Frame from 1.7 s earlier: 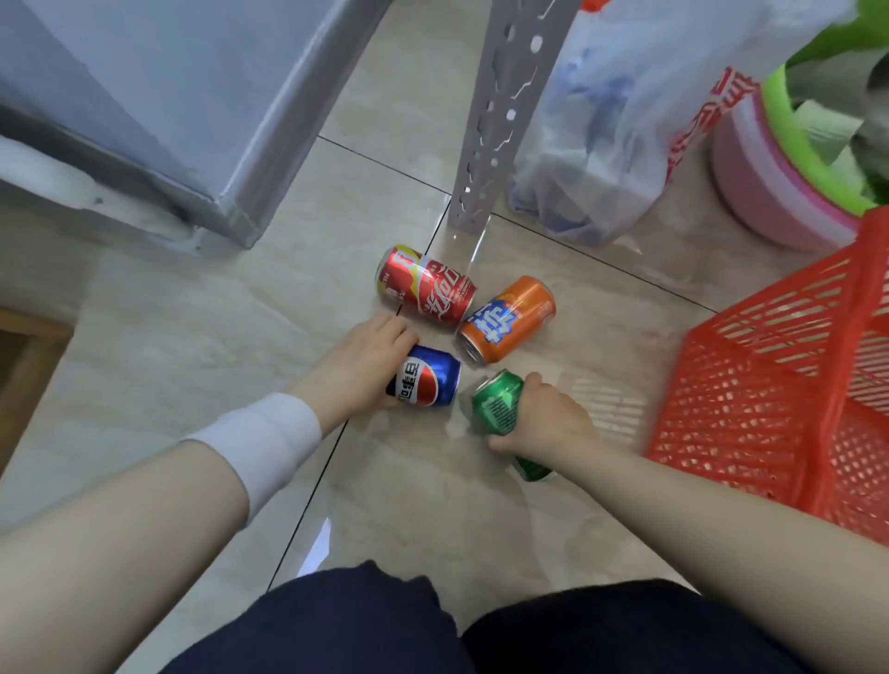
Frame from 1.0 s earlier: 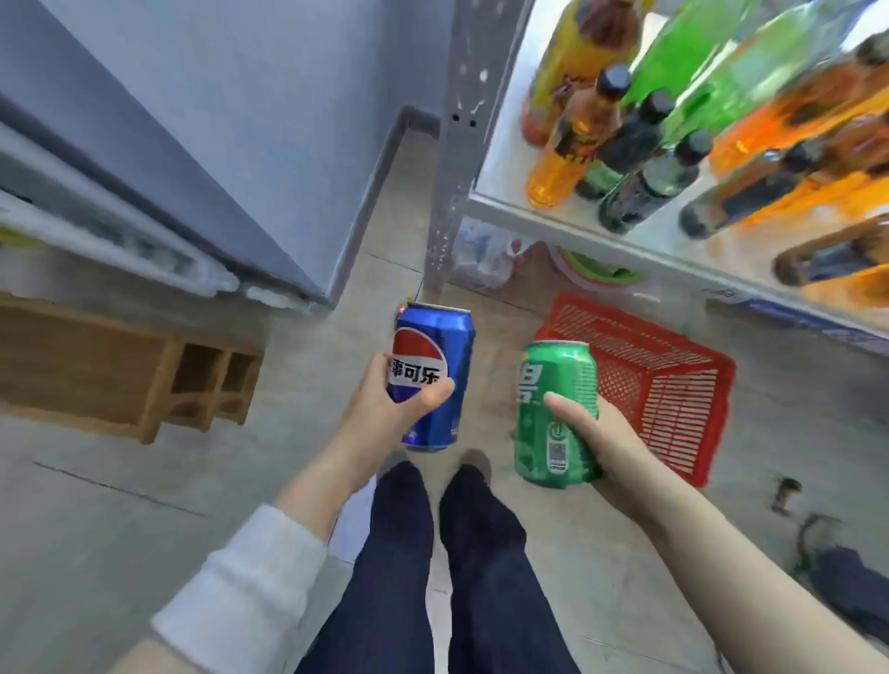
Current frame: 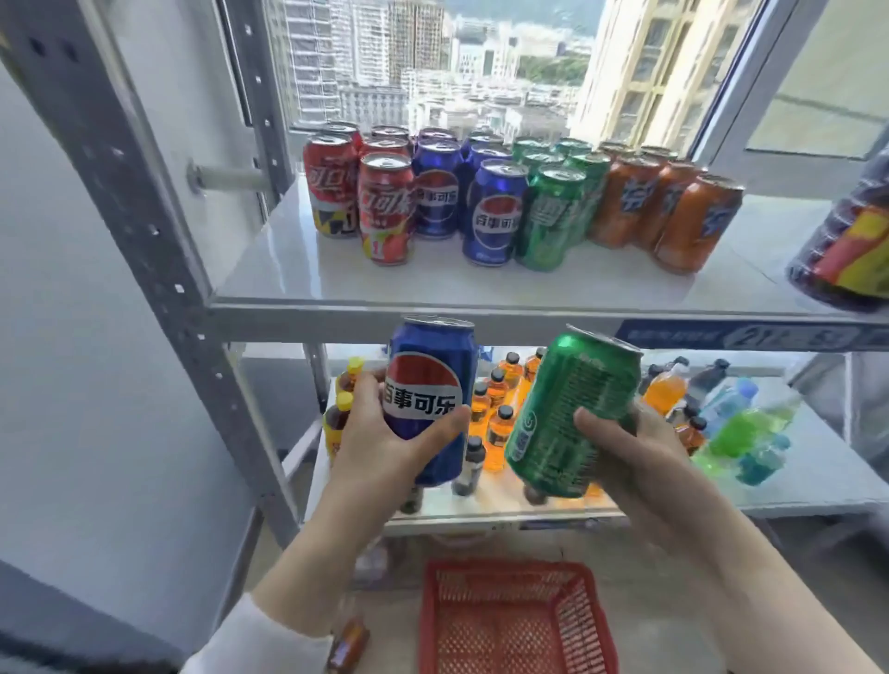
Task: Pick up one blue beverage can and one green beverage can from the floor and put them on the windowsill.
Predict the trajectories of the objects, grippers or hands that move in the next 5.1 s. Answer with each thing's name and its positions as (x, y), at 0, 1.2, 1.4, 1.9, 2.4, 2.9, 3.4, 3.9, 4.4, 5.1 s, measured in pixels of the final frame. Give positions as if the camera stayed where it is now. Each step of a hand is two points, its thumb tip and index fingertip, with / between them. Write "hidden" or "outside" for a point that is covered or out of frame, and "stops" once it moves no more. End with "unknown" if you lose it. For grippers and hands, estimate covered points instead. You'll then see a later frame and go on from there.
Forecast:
blue Pepsi can: (426, 400) (435, 241) (433, 239) (436, 242) (433, 229) (434, 227) stops
green Sprite can: (572, 413) (596, 267) (591, 262) (590, 260) (595, 244) (595, 238) (589, 231) stops
left hand: (467, 415)/(421, 376) (481, 248)/(420, 212) (478, 247)/(407, 176) (469, 226)/(475, 170) (467, 213)/(467, 162) (468, 213)/(473, 160) (460, 209)/(470, 161) (464, 206)/(472, 157) (460, 204)/(470, 156) (467, 203)/(464, 148)
right hand: (574, 426)/(542, 391) (572, 256)/(614, 217) (566, 256)/(615, 216) (601, 249)/(577, 184) (588, 218)/(603, 177) (612, 229)/(586, 171) (593, 210)/(600, 168) (612, 203)/(599, 171) (608, 203)/(600, 172) (601, 208)/(601, 169)

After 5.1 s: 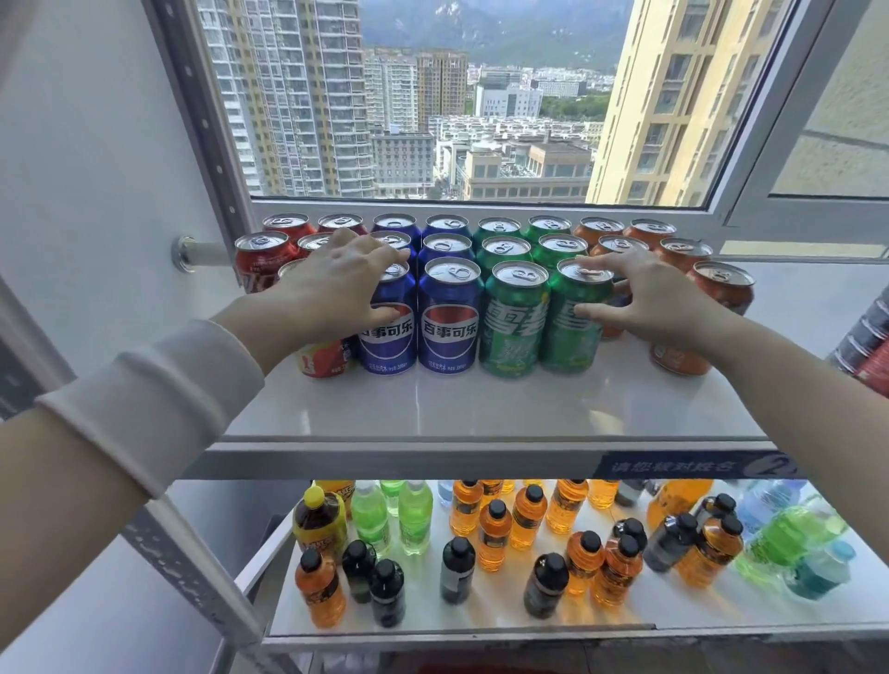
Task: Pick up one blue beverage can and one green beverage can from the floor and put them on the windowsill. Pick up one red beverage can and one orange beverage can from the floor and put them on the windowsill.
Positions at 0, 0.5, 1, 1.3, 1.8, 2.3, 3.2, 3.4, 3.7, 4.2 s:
left hand: (407, 313)/(406, 247) (416, 358)/(415, 285) (243, 657)/(257, 567) outside outside outside outside outside outside outside
right hand: (571, 311)/(572, 262) (498, 372)/(530, 293) outside/(385, 596) outside outside outside outside outside outside outside

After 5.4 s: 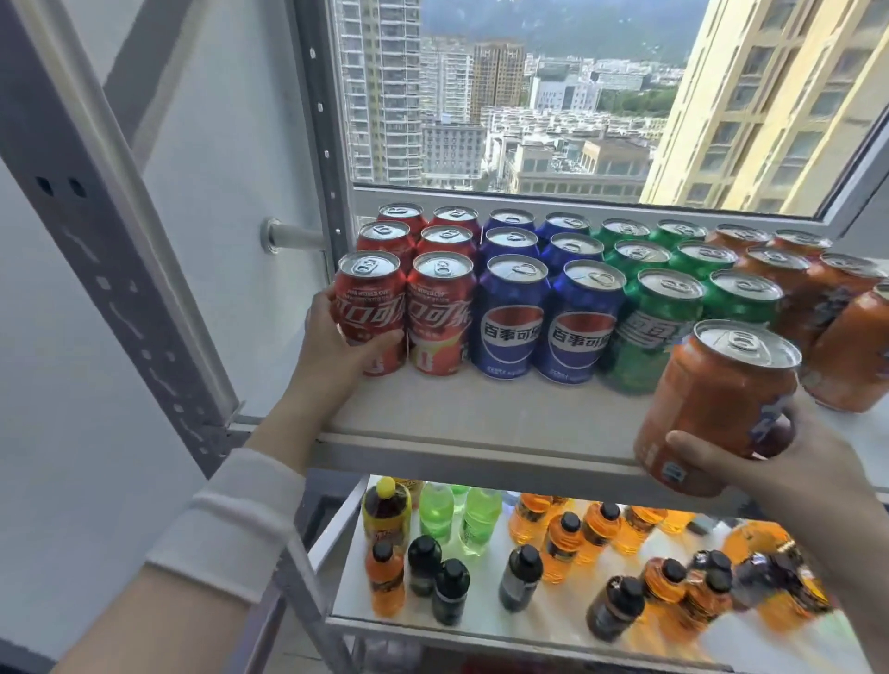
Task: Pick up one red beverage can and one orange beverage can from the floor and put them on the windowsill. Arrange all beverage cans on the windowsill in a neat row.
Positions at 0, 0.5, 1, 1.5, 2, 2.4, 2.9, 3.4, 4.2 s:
red Coca-Cola can: (369, 313) (385, 300) stops
orange Fanta can: (715, 407) (813, 388) (815, 373) (844, 382) (823, 352) (829, 348) (837, 350) (848, 356) (868, 356)
orange Fanta can: (854, 350) (854, 350) (854, 350) (854, 350) (873, 355) (879, 355) outside outside outside
right hand: (666, 453)/(703, 391) (750, 402)/(808, 368) (750, 396)/(835, 353) (876, 343)/outside outside outside outside outside outside

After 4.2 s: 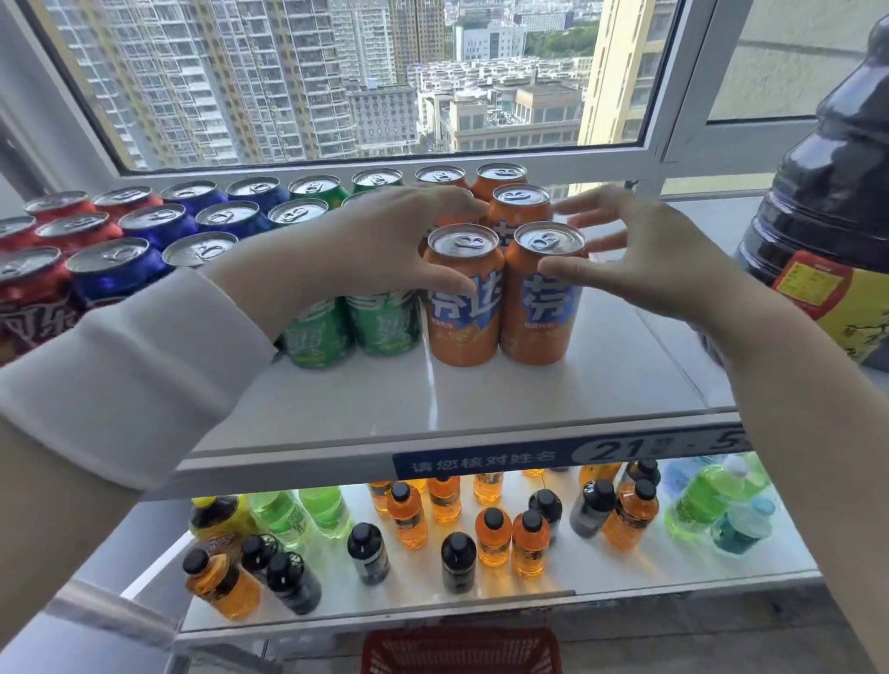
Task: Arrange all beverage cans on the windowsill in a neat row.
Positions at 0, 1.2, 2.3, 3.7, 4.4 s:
blue Pepsi can: (117, 270) (117, 270) (127, 326) (156, 328) (156, 328)
green Sprite can: (383, 311) (382, 305) (383, 331) stops
orange Fanta can: (463, 296) (421, 303) stops
orange Fanta can: (540, 293) (450, 298) (450, 298) hidden hidden
blue Pepsi can: (199, 254) (199, 254) (213, 319) (239, 323) (239, 323)
red Coca-Cola can: outside outside outside (32, 328) (47, 328)
left hand: (475, 280)/(495, 194) (326, 304)/(347, 240) (146, 318)/(168, 245) outside outside
right hand: (538, 257)/(548, 205) (344, 301)/(351, 225) (147, 316)/(181, 233) outside outside/(26, 191)

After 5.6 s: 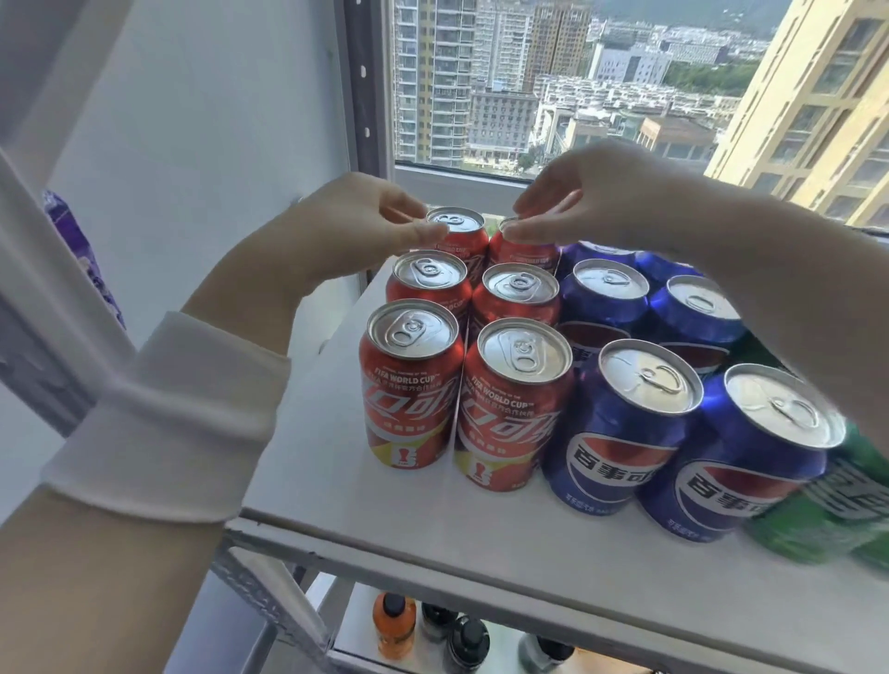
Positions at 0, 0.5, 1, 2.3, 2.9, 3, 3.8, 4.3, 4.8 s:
left hand: (454, 228)/(435, 213) (484, 249)/(474, 209) (480, 255)/(478, 215) (666, 324)/(671, 287) (656, 257)/(646, 230) (632, 260)/(632, 217) (636, 286)/(645, 252) (827, 289)/(811, 246) (873, 363)/(863, 320)
right hand: (497, 239)/(507, 219) (495, 258)/(503, 219) (492, 262)/(497, 231) (700, 350)/(682, 292) (708, 269)/(695, 238) (685, 270)/(681, 226) (683, 298)/(687, 258) (862, 296)/(836, 257) outside/(884, 294)

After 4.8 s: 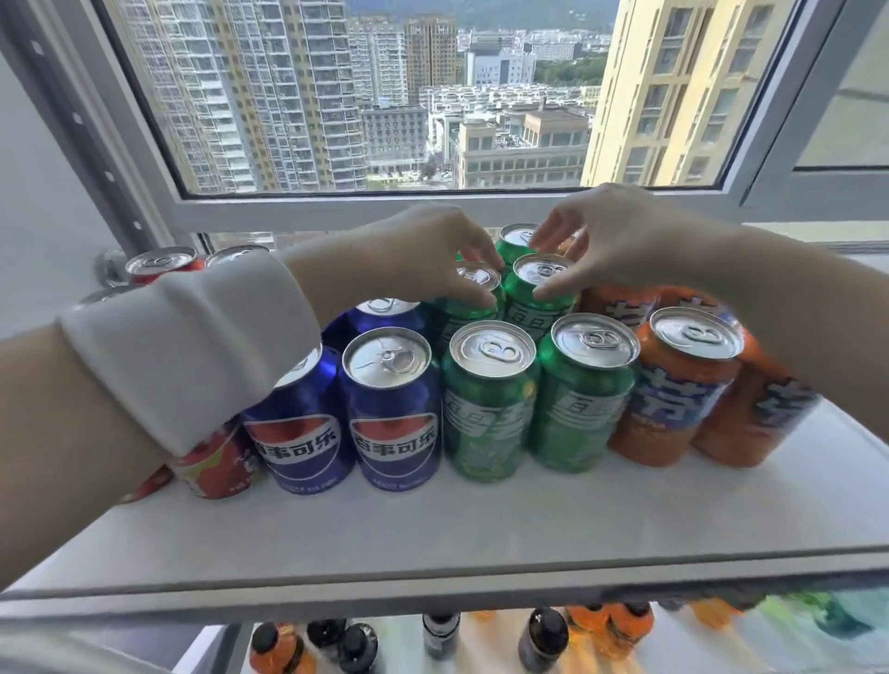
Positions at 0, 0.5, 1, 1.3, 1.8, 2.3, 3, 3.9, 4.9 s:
left hand: (502, 303)/(509, 269) (508, 314)/(515, 277) (489, 260)/(491, 226) (490, 267)/(492, 234) (492, 272)/(496, 242) (616, 236)/(606, 212) (692, 290)/(673, 261) (817, 330)/(734, 281) (696, 255)/(663, 223)
right hand: (526, 298)/(524, 244) (545, 312)/(535, 264) (511, 250)/(509, 212) (508, 260)/(501, 219) (516, 271)/(508, 220) (653, 247)/(639, 214) (715, 303)/(685, 251) (793, 281)/(734, 255) (846, 282)/(765, 243)

